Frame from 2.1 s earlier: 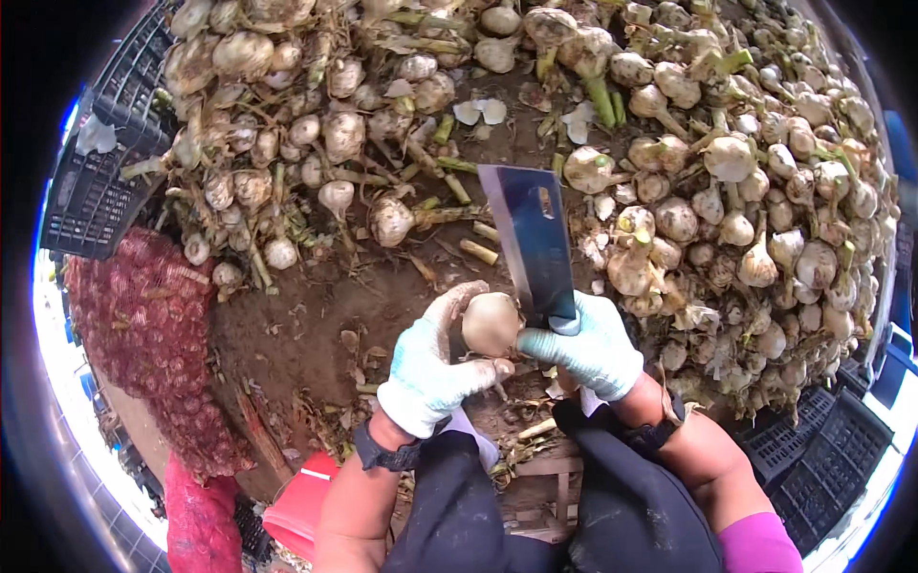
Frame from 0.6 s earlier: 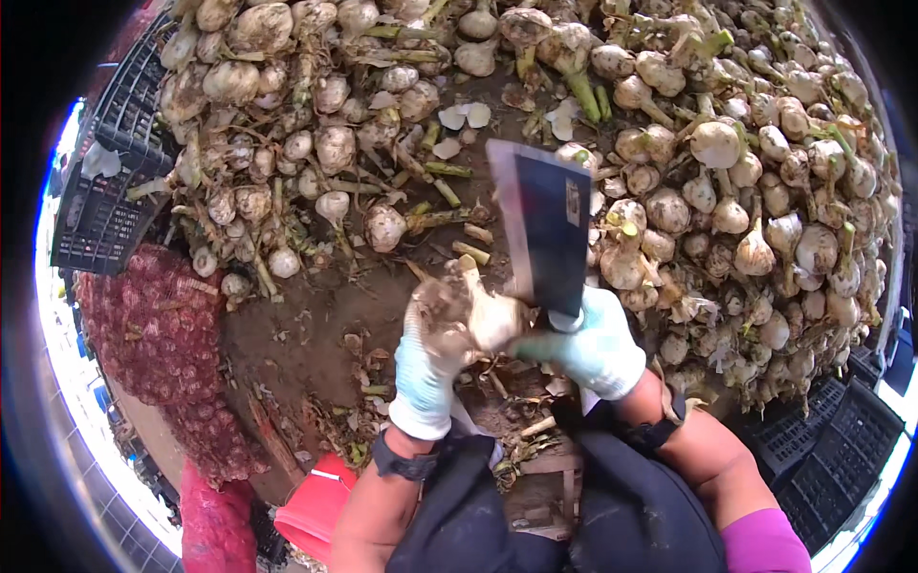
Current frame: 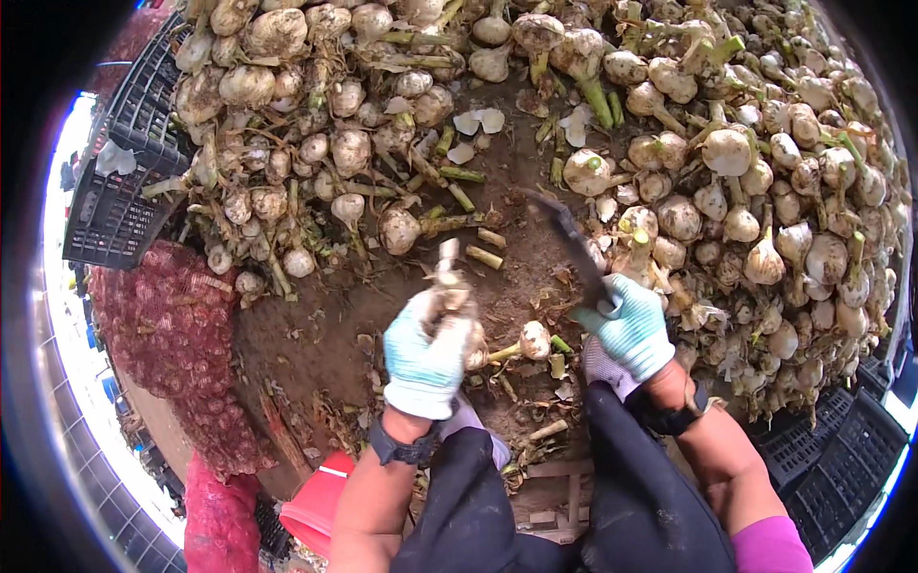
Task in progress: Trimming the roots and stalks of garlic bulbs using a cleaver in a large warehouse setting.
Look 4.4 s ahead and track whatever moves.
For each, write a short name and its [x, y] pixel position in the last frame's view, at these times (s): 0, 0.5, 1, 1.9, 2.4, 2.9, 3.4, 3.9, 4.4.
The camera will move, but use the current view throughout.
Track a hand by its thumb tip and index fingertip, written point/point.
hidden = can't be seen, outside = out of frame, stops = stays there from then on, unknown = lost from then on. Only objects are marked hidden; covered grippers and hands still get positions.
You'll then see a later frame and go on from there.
steel cleaver: [574, 246] [553, 270] [561, 259] [474, 396] [498, 367] [456, 391] [573, 240] [527, 272] [584, 233]
garlic bulb: [450, 301] [438, 321] hidden hidden hidden hidden hidden hidden hidden
large garlic bulb: [472, 348] [472, 348] [472, 350] [484, 339] [478, 383] [474, 335] [475, 349] [497, 377] [825, 309]
left hand: [458, 310]/[460, 295] [452, 326]/[454, 313] [485, 378]/[452, 326] [506, 349]/[479, 305] [493, 397]/[489, 342] [505, 355]/[458, 302] [531, 390]/[461, 306] [484, 351]/[492, 319] [582, 378]/[568, 295]
right hand: [576, 314]/[589, 296] [589, 308]/[589, 296] [566, 323]/[580, 305] [542, 375]/[531, 353] [565, 345]/[561, 326] [541, 375]/[534, 354] [569, 324]/[579, 303] [529, 365]/[529, 327] [588, 304]/[600, 292]

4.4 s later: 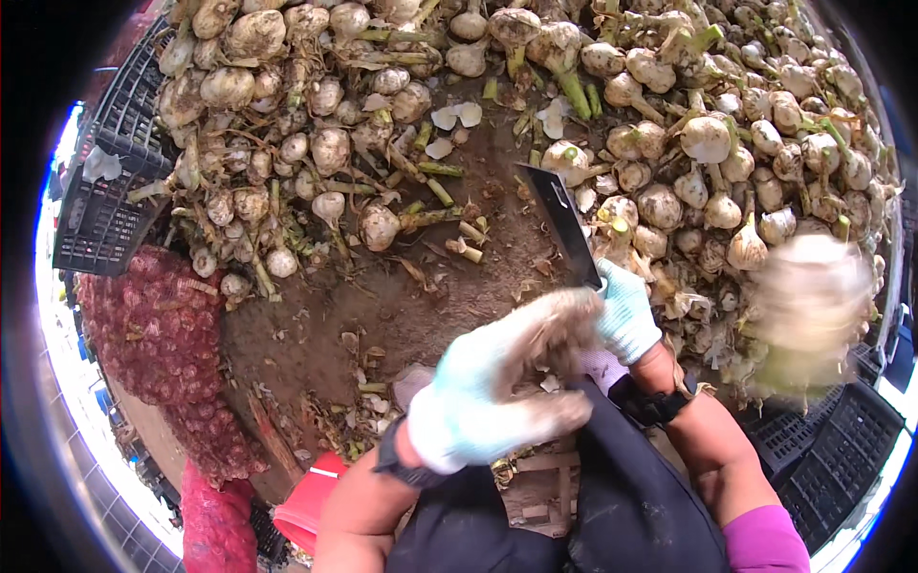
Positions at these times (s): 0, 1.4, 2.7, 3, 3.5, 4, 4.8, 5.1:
steel cleaver: [562, 225] [514, 228] [507, 226] [433, 341] [562, 256] [499, 255] [527, 201] [544, 213]
garlic bulb: [379, 226] [379, 226] [412, 243] [429, 281] [488, 404] [454, 363] [572, 248] hidden
left hand: [560, 370]/[545, 286] [500, 358]/[449, 282] [444, 276]/[402, 235] [423, 285]/[434, 256] [457, 330]/[490, 326] [441, 315]/[458, 289] [482, 286]/[495, 227] [343, 223]/[302, 218]
right hand: [568, 296]/[580, 284] [492, 337]/[495, 312] [528, 290]/[537, 266] [523, 323]/[518, 311] [547, 274]/[549, 262] [499, 351]/[496, 301] [529, 291]/[539, 281] [537, 281]/[554, 275]

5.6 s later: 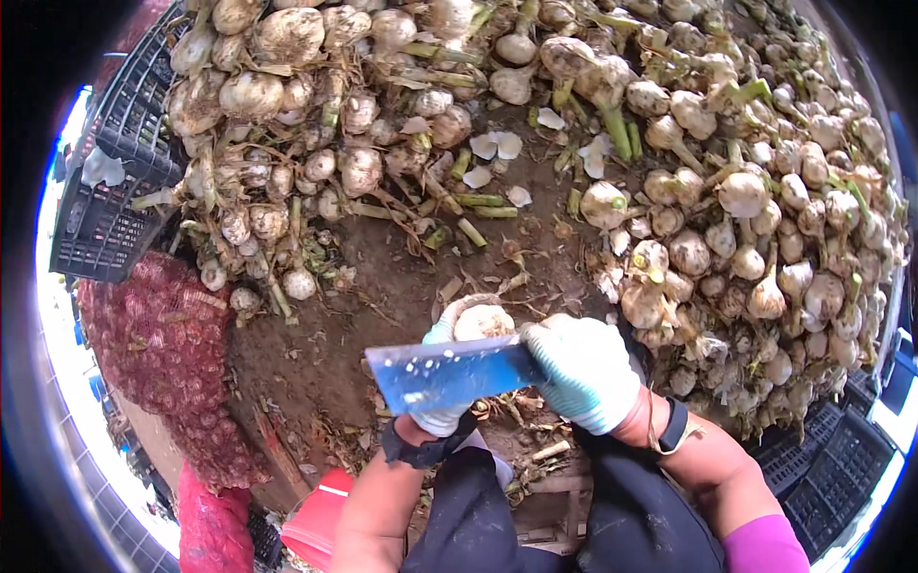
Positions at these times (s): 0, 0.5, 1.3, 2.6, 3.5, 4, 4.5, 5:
steel cleaver: [452, 372] [584, 288] [496, 347] [472, 369] [609, 241] [541, 305] [589, 248] [602, 269]
garlic bulb: [483, 325] [553, 428] [475, 367] hidden hidden hidden hidden hidden
garlic bulb: hidden hidden hidden [481, 329] [508, 388] [505, 388] [800, 371] hidden
small garlic bulb: hidden hidden hidden [468, 288] [496, 307] [483, 277] stops
left hand: [499, 340]/[485, 299] [558, 421]/[553, 375] [486, 352]/[482, 326] [474, 350]/[473, 313] [538, 448]/[531, 366] [491, 356]/[499, 336] [591, 390]/[584, 318] [454, 292]/[430, 257]
right hand: [539, 360]/[537, 347] [583, 324]/[584, 313] [565, 353]/[565, 326] [555, 371]/[554, 352] [590, 318]/[598, 308] [548, 386]/[552, 344] [583, 340]/[591, 330] [581, 340]/[595, 332]

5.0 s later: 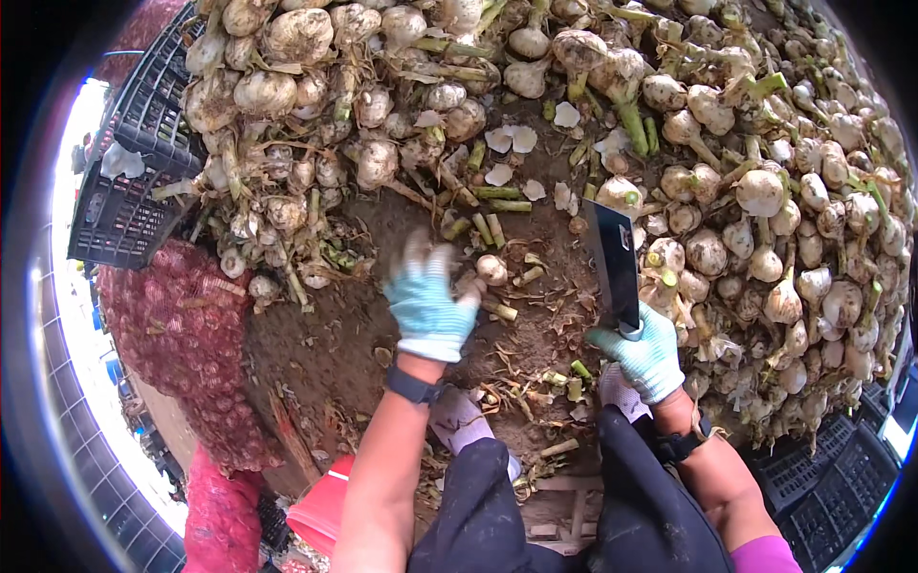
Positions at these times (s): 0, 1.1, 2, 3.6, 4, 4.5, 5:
steel cleaver: [614, 265] [639, 255] [491, 399] [629, 266] [633, 262] [627, 276] [627, 274]
small garlic bulb: [491, 269] [576, 247] [508, 279] [499, 265] [182, 227] hidden hidden
dirty garlic bulb: [417, 255] [566, 225] [535, 335] hidden hidden hidden hidden
garlic bulb: [376, 163] [376, 163] [376, 163] [376, 163] [376, 163] [376, 163] [443, 246]
left hand: [466, 285]/[442, 250] [570, 248]/[533, 218] [547, 329]/[539, 306] [501, 291]/[505, 248] [153, 222]/[193, 203] [451, 185]/[371, 199] [432, 320]/[404, 279]
right hand: [591, 336]/[606, 329] [606, 330]/[622, 322] [579, 371]/[576, 352] [601, 328]/[614, 320] [605, 325]/[616, 313] [596, 341]/[609, 331] [595, 342]/[610, 332]

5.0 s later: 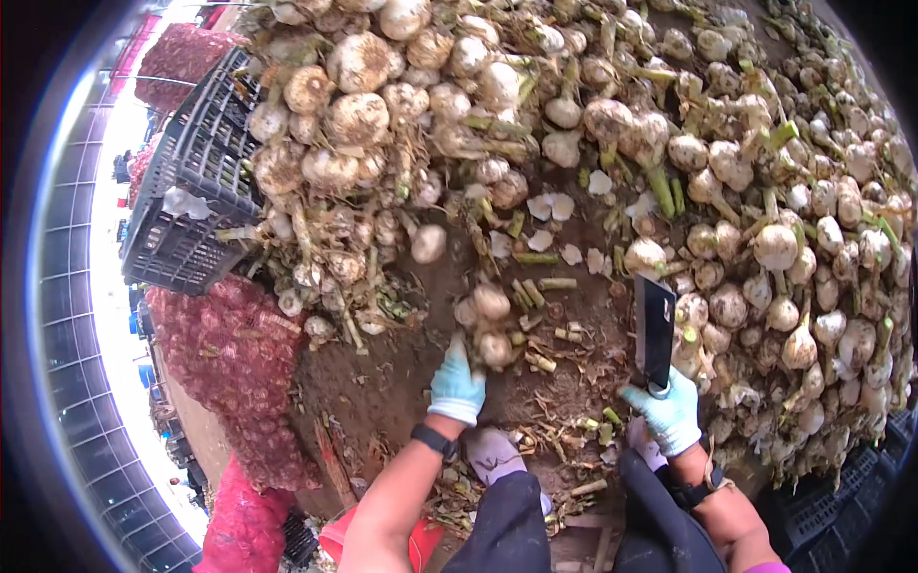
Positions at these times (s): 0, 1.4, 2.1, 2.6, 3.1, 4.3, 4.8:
steel cleaver: [654, 329] [520, 439] [623, 326] [550, 371] [630, 322] [526, 442] [580, 335]
garlic bulb: [491, 302] [537, 402] [543, 430] [536, 426] [857, 369] hidden hidden
garlic bulb: [495, 348] [531, 342] [531, 342] [531, 342] hidden [540, 397] [538, 406]
left hand: [478, 367]/[454, 329] [543, 402]/[529, 365] [562, 455]/[551, 394] [538, 405]/[543, 385] [579, 373]/[554, 316] [556, 403]/[552, 374] [565, 429]/[552, 380]
right hand: [622, 391]/[637, 382] [596, 429]/[591, 411] [595, 395]/[606, 382] [583, 419]/[586, 383] [611, 383]/[625, 373] [597, 417]/[591, 401] [590, 408]/[596, 392]

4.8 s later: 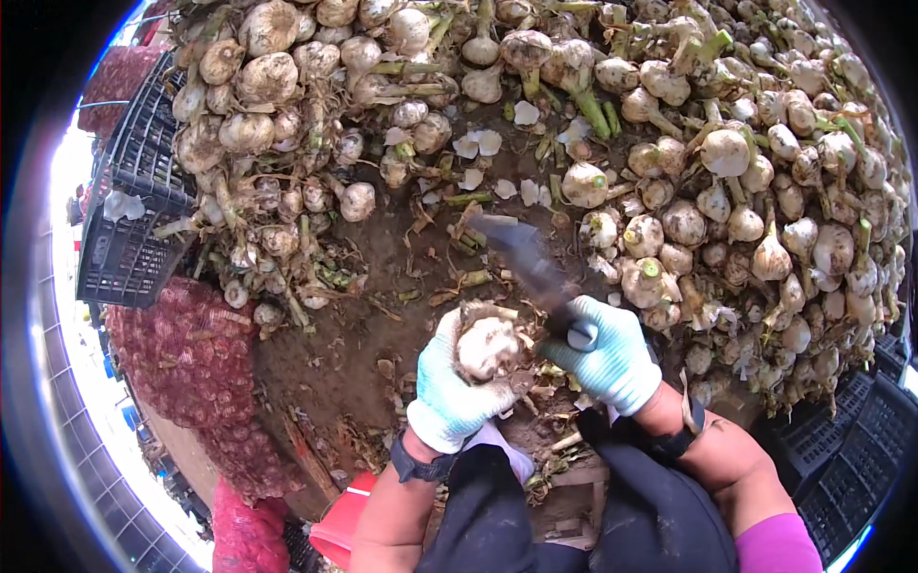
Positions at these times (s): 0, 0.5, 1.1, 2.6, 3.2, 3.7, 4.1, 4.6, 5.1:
steel cleaver: [524, 265] [499, 294] [507, 299] [478, 410] [526, 267] [485, 347] [588, 249] [563, 246] [474, 363]
garlic bulb: [488, 347] [487, 355] [495, 367] hidden hidden hidden hidden hidden hidden
garlic bulb: hidden hidden hidden [495, 351] [506, 360] [476, 362] [843, 276] hidden hidden
garlic bulb: hidden hidden hidden hidden hidden hidden hidden [458, 251] [472, 311]
left hand: [523, 370]/[500, 318] [514, 362]/[481, 323] [479, 339]/[493, 321] [493, 334]/[490, 321] [537, 394]/[503, 323] [481, 355]/[478, 336] [475, 271]/[478, 216] [459, 261]/[442, 242] [488, 316]/[472, 286]
right hand: [549, 344]/[552, 326] [569, 321]/[563, 304] [531, 374]/[530, 330] [550, 376]/[537, 355] [528, 351]/[532, 340] [559, 341]/[558, 325] [578, 318]/[591, 305] [566, 309]/[582, 296] [559, 360]/[551, 339]

